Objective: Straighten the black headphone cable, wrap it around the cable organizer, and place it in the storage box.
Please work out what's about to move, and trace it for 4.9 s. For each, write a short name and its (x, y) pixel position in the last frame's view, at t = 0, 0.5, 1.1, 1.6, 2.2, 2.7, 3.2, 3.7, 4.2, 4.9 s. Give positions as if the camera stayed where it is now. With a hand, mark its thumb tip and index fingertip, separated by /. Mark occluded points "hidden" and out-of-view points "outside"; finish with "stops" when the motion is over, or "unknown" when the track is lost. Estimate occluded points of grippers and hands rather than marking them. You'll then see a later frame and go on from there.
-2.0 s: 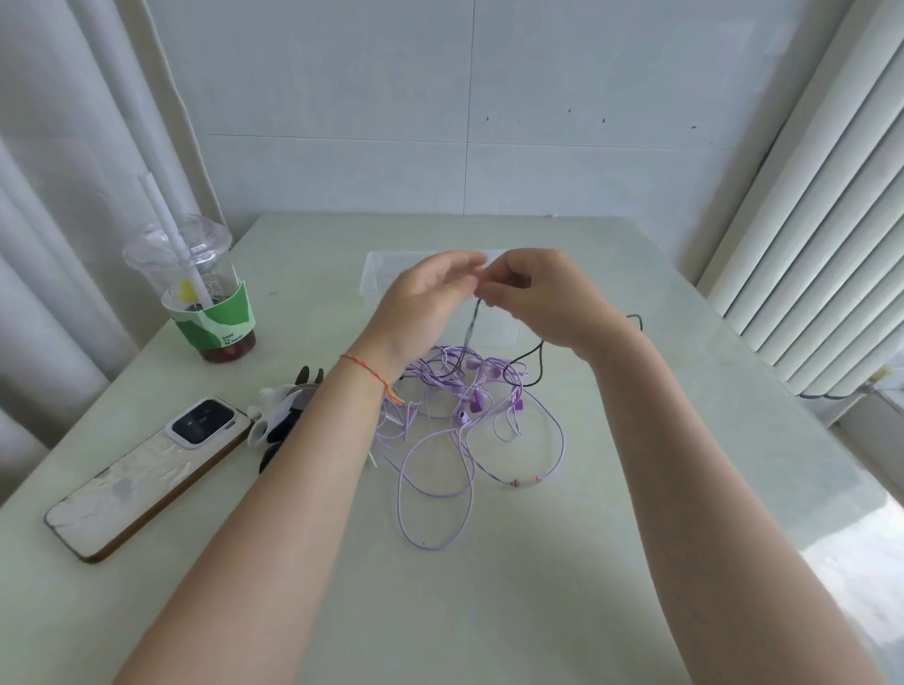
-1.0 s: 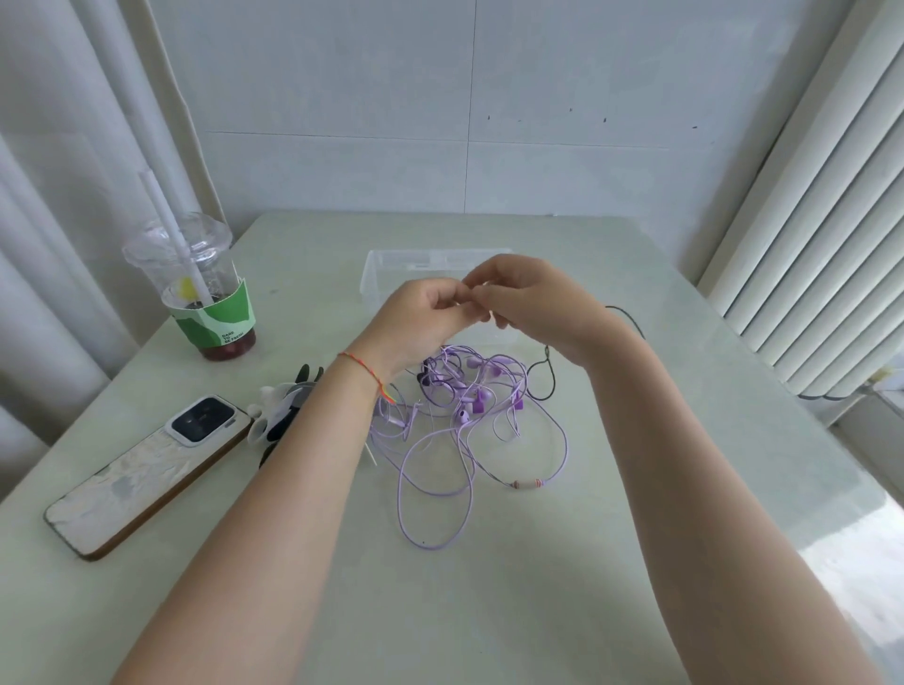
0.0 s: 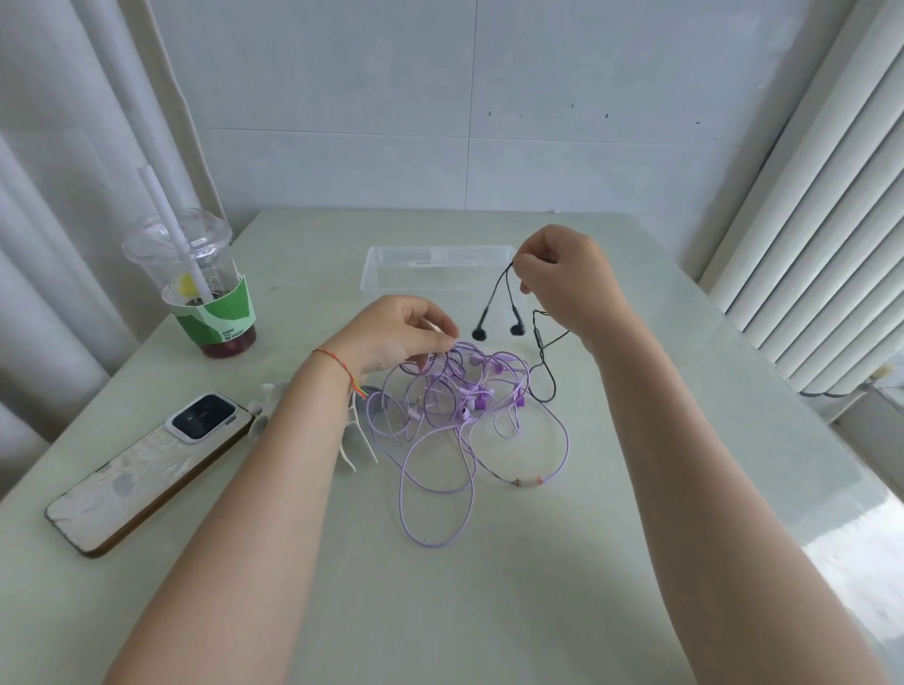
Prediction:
black earphone cable: (504, 282) (460, 320) (457, 281) (446, 291) (465, 315) (448, 279) (455, 310) (443, 325) (402, 305) (435, 295)
left hand: (448, 348)/(453, 338) (472, 282)/(490, 304) (448, 249)/(467, 238) (441, 258)/(459, 247) (475, 281)/(493, 301) (439, 244)/(461, 237) (470, 280)/(484, 286) (461, 300)/(459, 323) (405, 285)/(408, 292) (438, 254)/(438, 277)
right hand: (525, 264)/(516, 266) (487, 273)/(484, 278) (472, 297)/(466, 314) (461, 317)/(446, 325) (491, 260)/(492, 269) (467, 317)/(461, 333) (465, 325)/(464, 335) (493, 301)/(490, 306) (566, 334)/(564, 313) (476, 308)/(473, 315)

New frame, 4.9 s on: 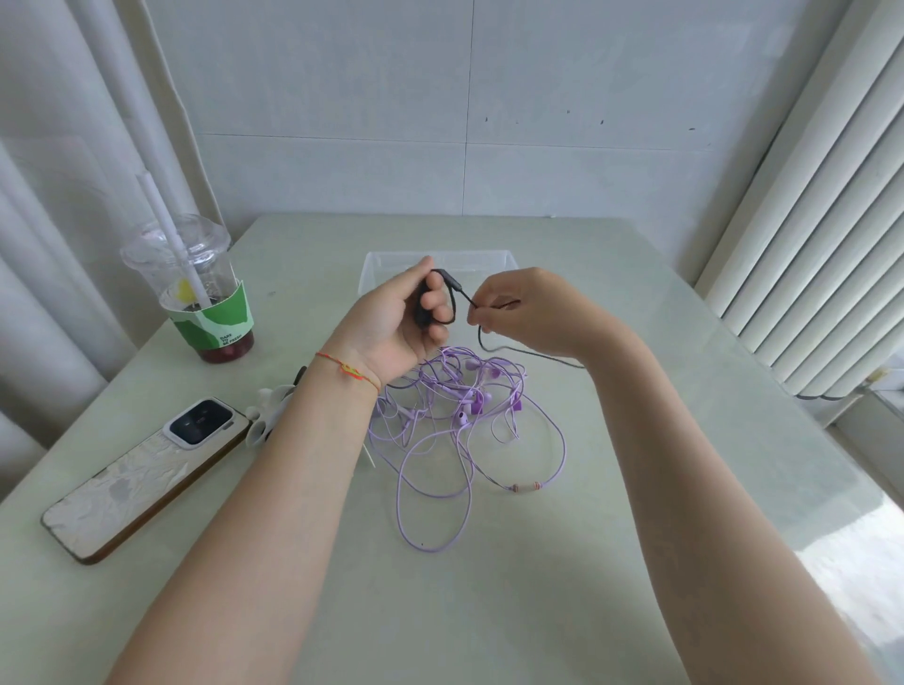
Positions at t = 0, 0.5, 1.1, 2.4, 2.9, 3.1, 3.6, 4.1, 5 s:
black earphone cable: (432, 299) (391, 271) (402, 287) (446, 296) (458, 318) (442, 295) (429, 320) (462, 310) (443, 289)
left hand: (435, 260)/(435, 282) (381, 248)/(395, 234) (396, 259)/(409, 254) (457, 277)/(452, 304) (476, 289)/(489, 314) (442, 259)/(444, 275) (438, 290)/(445, 297) (465, 275)/(487, 284) (445, 277)/(457, 263)
right hand: (473, 313)/(470, 320) (534, 336)/(522, 357) (504, 292)/(520, 308) (466, 336)/(465, 359) (522, 265)/(512, 274) (517, 278)/(502, 288) (571, 319)/(556, 330) (491, 291)/(468, 300) (451, 318)/(435, 329)

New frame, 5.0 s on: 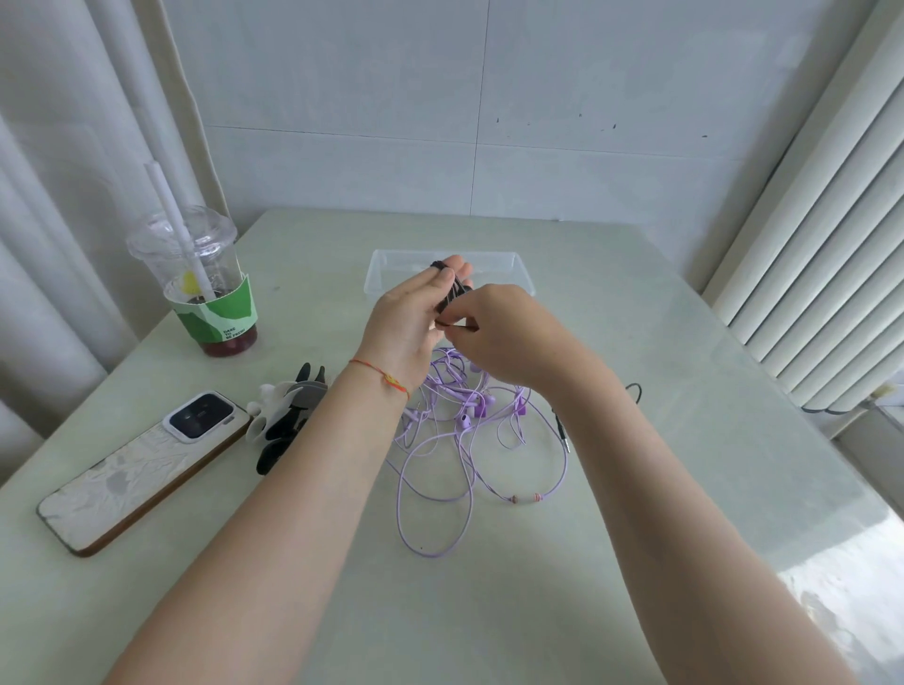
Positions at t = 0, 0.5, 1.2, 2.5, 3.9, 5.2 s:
black earphone cable: (451, 290) (469, 305) (473, 316) (456, 327) (451, 291) (444, 281)
left hand: (452, 278)/(465, 264) (462, 294)/(482, 291) (477, 280)/(503, 285) (457, 303)/(484, 315) (452, 278)/(469, 270) (439, 252)/(461, 252)
right hand: (458, 320)/(441, 331) (486, 290)/(484, 296) (496, 289)/(483, 300) (477, 313)/(469, 318) (486, 311)/(479, 326) (493, 306)/(483, 325)

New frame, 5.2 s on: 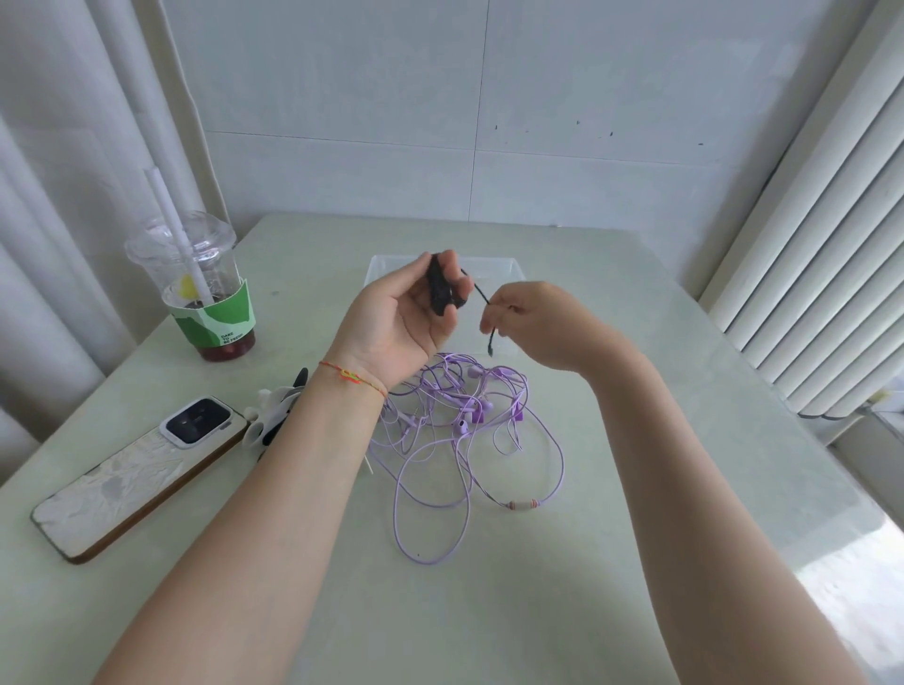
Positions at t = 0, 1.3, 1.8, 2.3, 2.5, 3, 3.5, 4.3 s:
black earphone cable: (442, 287) (469, 339) (454, 319) (453, 287) (454, 285) (444, 289) (457, 306) (439, 317)
left hand: (437, 258)/(459, 258) (484, 310)/(490, 336) (461, 292)/(462, 311) (445, 267)/(468, 257) (448, 265)/(465, 252) (440, 267)/(458, 264) (470, 287)/(481, 290) (434, 286)/(430, 310)
right hand: (491, 312)/(481, 331) (509, 299)/(496, 312) (495, 301)/(492, 325) (486, 316)/(469, 333) (479, 306)/(483, 323) (462, 298)/(473, 324) (451, 311)/(494, 312) (452, 310)/(445, 317)

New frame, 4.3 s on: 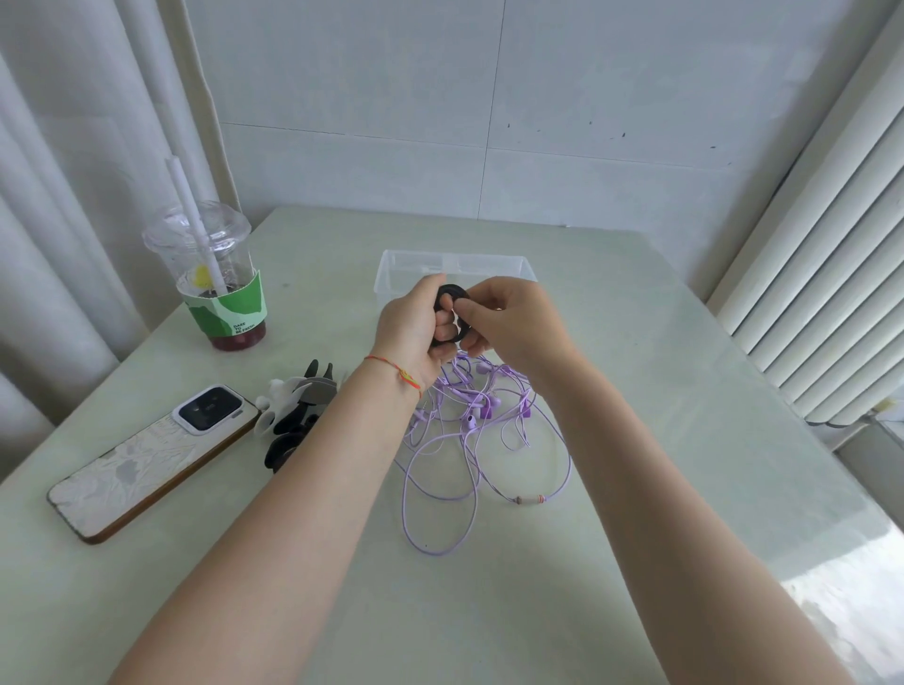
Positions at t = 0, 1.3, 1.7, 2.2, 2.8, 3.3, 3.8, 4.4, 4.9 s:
black earphone cable: (451, 312) (458, 312) (470, 303) (470, 318) (427, 326) (450, 309) (440, 315) (420, 324) (421, 325)
beige cable organizer clip: hidden hidden hidden (360, 419) (382, 402) (394, 353) (385, 389) (401, 403) (401, 403)
white cable organizer clip: (278, 403) (278, 403) (278, 403) (278, 403) (278, 403) (278, 403) (278, 403) (278, 403) (296, 428)
left hand: (446, 282)/(442, 305) (460, 294)/(468, 295) (461, 268)/(478, 286) (387, 299)/(395, 316) (381, 387)/(394, 371) (383, 316)/(393, 336) (377, 372)/(368, 350) (327, 374)/(346, 353) (340, 410)/(353, 366)
right hand: (464, 306)/(457, 312) (455, 281)/(465, 296) (480, 283)/(485, 295) (471, 295)/(478, 303) (430, 299)/(437, 307) (453, 285)/(460, 296) (446, 289)/(453, 301) (427, 295)/(433, 305) (427, 297)/(434, 306)

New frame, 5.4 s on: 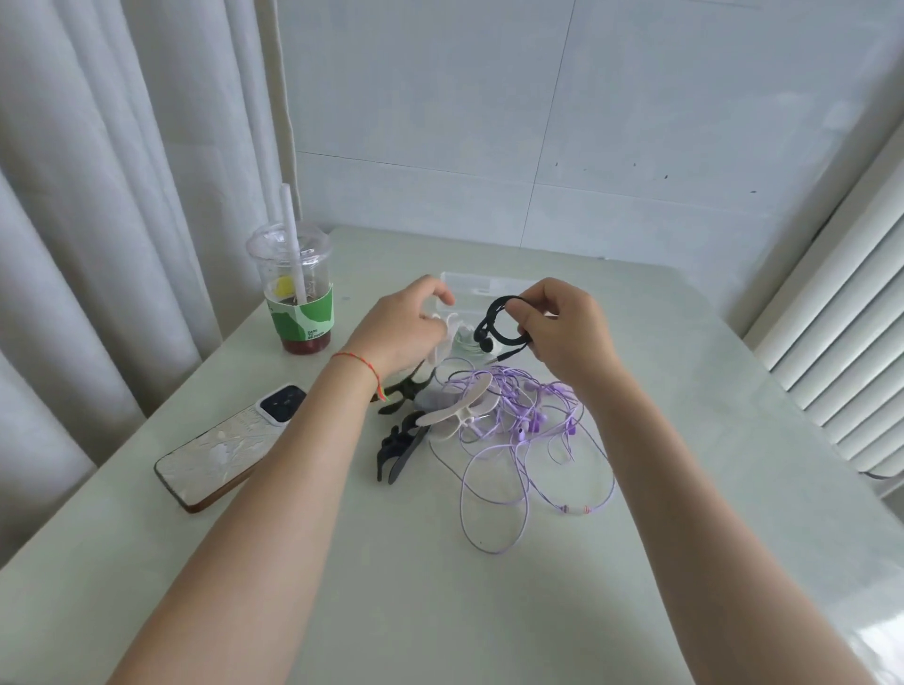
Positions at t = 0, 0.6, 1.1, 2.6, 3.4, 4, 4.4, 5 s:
black earphone cable: (504, 323) (547, 313) (540, 315) (551, 316) (551, 322) (550, 324) (549, 333) (535, 330)
white cable organizer clip: (439, 336) (530, 308) (534, 317) (546, 312) (562, 317) (563, 324) (568, 327) (550, 323)
left hand: (431, 323)/(453, 304) (528, 319)/(522, 293) (541, 331)/(546, 312) (535, 319)/(531, 312) (535, 332)/(542, 315) (550, 314)/(549, 326) (540, 348)/(551, 332) (537, 340)/(542, 324)
right hand: (510, 304)/(517, 315) (551, 294)/(556, 308) (543, 297)/(547, 312) (557, 295)/(562, 308) (549, 304)/(558, 309) (547, 305)/(551, 311) (546, 309)/(549, 311) (541, 315)/(542, 314)

